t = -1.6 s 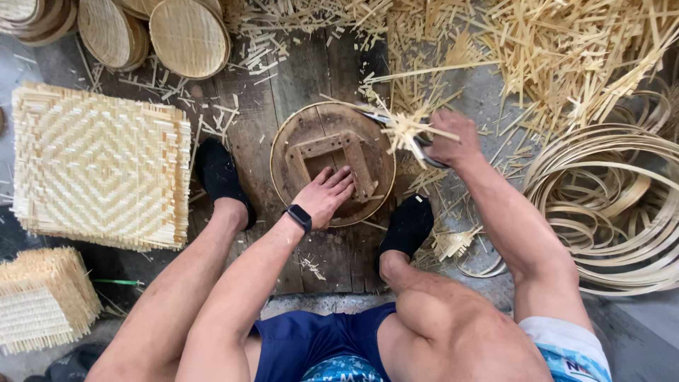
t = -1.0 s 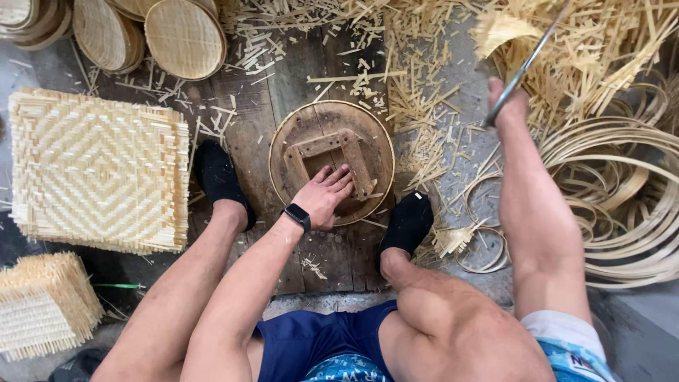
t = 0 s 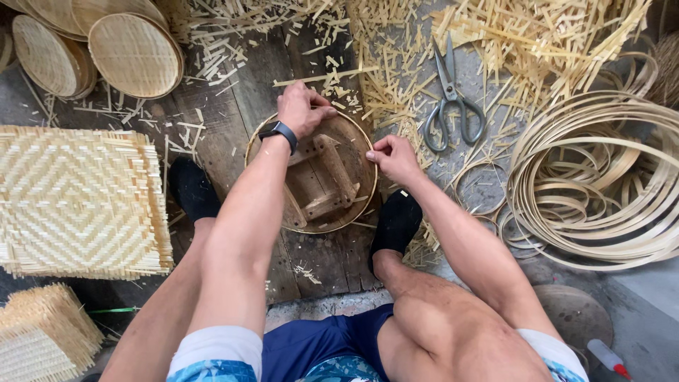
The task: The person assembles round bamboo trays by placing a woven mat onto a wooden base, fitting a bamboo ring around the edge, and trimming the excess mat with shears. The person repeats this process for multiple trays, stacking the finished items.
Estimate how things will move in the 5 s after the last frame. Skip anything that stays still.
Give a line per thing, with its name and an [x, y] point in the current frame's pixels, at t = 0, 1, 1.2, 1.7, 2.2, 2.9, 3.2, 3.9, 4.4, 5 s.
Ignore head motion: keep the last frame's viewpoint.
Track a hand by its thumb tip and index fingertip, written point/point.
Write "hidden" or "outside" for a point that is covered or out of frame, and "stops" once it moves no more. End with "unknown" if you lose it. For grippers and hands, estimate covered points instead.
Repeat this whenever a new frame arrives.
round wooden base: [313, 172] [318, 170] [325, 166] [323, 148] [294, 158] [348, 183] [384, 192] [376, 176] [326, 142] [309, 140]
round woven bamboo tray: [312, 172] [320, 169] [328, 164] [327, 144] [299, 152] [314, 171] [255, 121] hidden hidden hidden
square woven bamboo mat: [76, 202] [76, 202] [76, 202] [76, 202] [76, 202] [76, 202] [76, 202] [76, 202] [54, 190] outside
left hand: [330, 110]/[321, 104] [266, 159]/[262, 158] [271, 164]/[266, 163] [323, 202]/[318, 202] [301, 205]/[281, 196] [313, 196]/[273, 159] [192, 95]/[197, 87] [226, 133]/[195, 107] [150, 186]/[146, 187] outside
right hand: [368, 155]/[376, 152] [378, 170]/[382, 167] [386, 160]/[390, 153] [387, 163]/[391, 163] [321, 203]/[324, 165] [397, 153]/[373, 142] [444, 182]/[418, 156] [443, 161]/[412, 141] [404, 153]/[394, 143] [403, 161]/[399, 160]

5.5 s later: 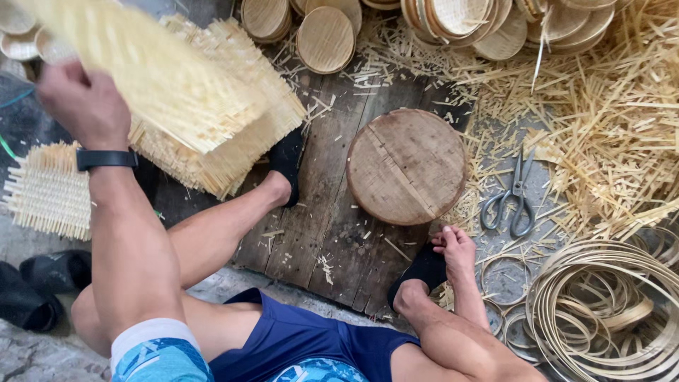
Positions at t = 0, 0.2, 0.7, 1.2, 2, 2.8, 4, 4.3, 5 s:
square woven bamboo mat: [149, 66] [223, 37] [415, 173] [407, 173] [411, 169] [382, 164] [405, 181] stops
thin bamboo ring: hidden hidden hidden hidden hidden hidden [487, 217] [476, 181] [462, 198]
left hand: [91, 79]/[92, 72] [231, 100]/[235, 89] [379, 203]/[376, 188] [348, 171]/[339, 166] [360, 175]/[352, 171] [344, 173]/[324, 154] [384, 156]/[384, 182] [368, 155]/[375, 181] [368, 152]/[368, 175]
right hand: [447, 227]/[442, 228] [462, 217]/[453, 216] [454, 212]/[456, 206] [427, 212]/[455, 190] [400, 212]/[411, 182] [667, 374]/outside [628, 210]/[582, 219] [614, 206]/[566, 205] [588, 212]/[556, 230]

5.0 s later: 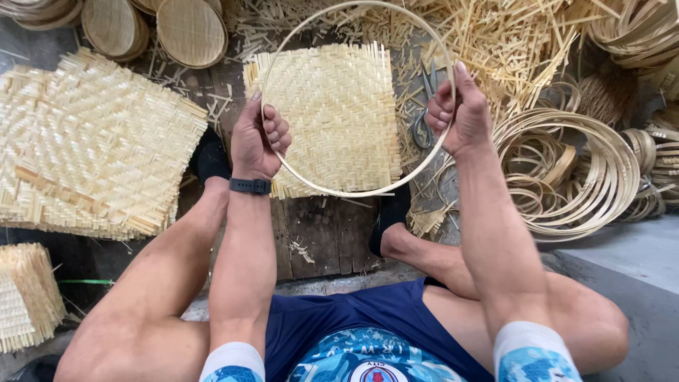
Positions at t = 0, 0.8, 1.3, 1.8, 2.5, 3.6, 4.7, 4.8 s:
thin bamboo ring: [358, 99] [321, 120] [321, 118] [322, 120] [321, 120] [326, 123] stops
left hand: [252, 93]/[263, 115] [261, 134]/[256, 134] [263, 133]/[256, 130] [264, 139]/[257, 136] [264, 137]/[254, 134] [305, 50]/[300, 71] [250, 80]/[250, 80] [250, 96]/[262, 110]
right hand: [466, 62]/[449, 93] [378, 112]/[380, 102] [381, 110]/[381, 101] [381, 106]/[380, 97] [378, 109]/[381, 102] [320, 46]/[324, 53] [267, 75]/[289, 82] [262, 81]/[286, 88]

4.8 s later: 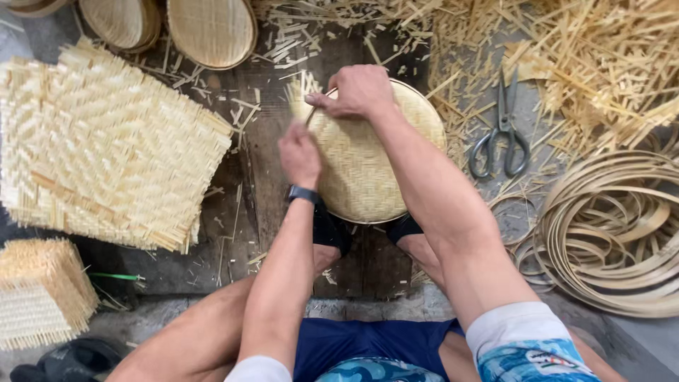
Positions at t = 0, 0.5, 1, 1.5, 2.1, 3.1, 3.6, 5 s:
metal shears: [504, 127] [504, 127] [504, 127] [504, 127] [504, 127] [504, 127] [504, 127] [456, 191]
round wooden base: hidden hidden hidden hidden [379, 159] [392, 172] [382, 169] [375, 170]
square woven bamboo mat: [373, 149] [379, 156] [379, 150] [368, 151] [378, 159] [392, 172] [382, 169] [375, 170]
thin bamboo ring: [375, 150] [380, 157] [379, 151] [368, 152] [378, 159] [392, 172] [382, 169] [375, 170]
left hand: [292, 116]/[303, 125] [303, 115]/[308, 134] [291, 140]/[282, 137] [278, 137]/[297, 135] [314, 143]/[297, 131] [369, 181]/[344, 143] [361, 175]/[336, 145] [425, 177]/[379, 142]
right hand: [309, 102]/[337, 103] [330, 105]/[346, 90] [567, 240]/[581, 222] [455, 138]/[434, 138] [449, 159]/[452, 141] [406, 173]/[427, 134] [478, 152]/[489, 144] [456, 200]/[470, 202]

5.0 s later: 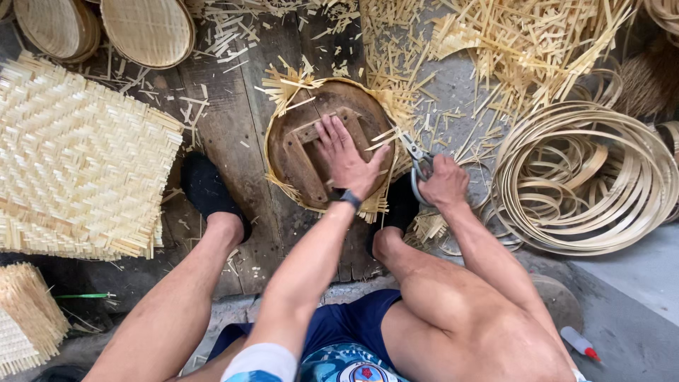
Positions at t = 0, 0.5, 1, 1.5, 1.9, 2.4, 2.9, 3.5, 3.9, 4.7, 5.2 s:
metal shears: [419, 161] [415, 146] [388, 113] [388, 107] [395, 112] [385, 110] [379, 106] [382, 108] [377, 106] [390, 121] [383, 114]
round wooden base: [331, 145] [330, 145] [328, 145] [331, 144] [328, 146] [320, 142] [324, 146] [324, 147] [324, 151] [316, 149] [315, 149]
square woven bamboo mat: [331, 145] [330, 145] [328, 145] [331, 144] [328, 146] [320, 142] [324, 145] [324, 147] [324, 151] [316, 149] [315, 149]
thin bamboo ring: [331, 145] [330, 145] [328, 145] [331, 144] [328, 146] [320, 142] [324, 146] [324, 147] [324, 151] [316, 149] [315, 149]
left hand: [380, 146]/[330, 116] [373, 156]/[338, 115] [367, 166]/[344, 116] [359, 179]/[354, 124] [347, 187]/[358, 136] [369, 153]/[322, 126] [363, 174]/[332, 129] [351, 189]/[338, 138] [339, 198]/[340, 148] [360, 166]/[326, 119] [354, 180]/[334, 125]
right hand: [420, 169]/[433, 170] [418, 148]/[432, 139] [406, 126]/[423, 112] [404, 126]/[418, 111] [404, 125]/[418, 110] [395, 125]/[412, 111] [398, 124]/[417, 110] [394, 121]/[413, 109] [396, 123]/[408, 107] [398, 133]/[413, 119] [392, 129]/[410, 115]

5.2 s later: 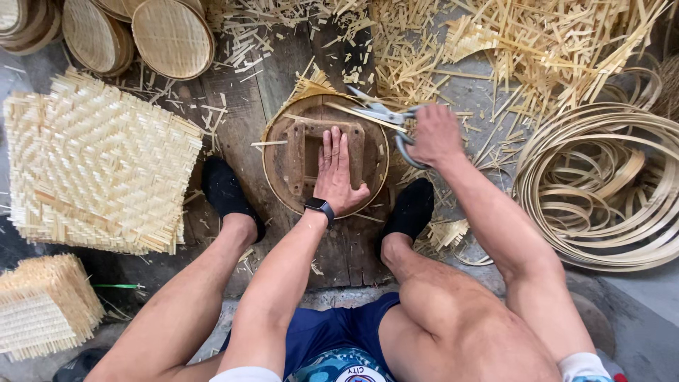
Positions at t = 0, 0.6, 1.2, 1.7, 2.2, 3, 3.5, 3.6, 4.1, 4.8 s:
metal shears: [396, 120] [382, 112] [405, 122] [402, 116] [401, 115] [484, 105] stops
round wooden base: [325, 156] [324, 153] [328, 154] [331, 153] [332, 152] [333, 159] [334, 155] [333, 157] [344, 142] [341, 138]
square woven bamboo mat: [325, 156] [324, 153] [328, 154] [331, 153] [332, 152] [333, 159] [334, 155] [333, 157] [344, 142] [341, 138]
thin bamboo ring: [325, 156] [324, 153] [328, 154] [331, 153] [332, 152] [333, 159] [334, 155] [333, 157] [344, 142] [341, 138]
left hand: [364, 186]/[342, 132] [345, 198]/[352, 145] [376, 171]/[339, 139] [369, 192]/[348, 146] [359, 202]/[352, 152] [362, 107]/[354, 99] [302, 105]/[293, 106] [292, 118]/[286, 117] [296, 163]/[287, 159] [316, 185]/[308, 186]
right hand: [406, 135]/[425, 119] [402, 122]/[414, 113] [414, 123]/[425, 120] [425, 134]/[429, 123] [413, 123]/[425, 119] [388, 151]/[392, 151] [391, 165]/[393, 164] [390, 168]/[392, 168] [405, 154]/[410, 144] [394, 158]/[412, 142]

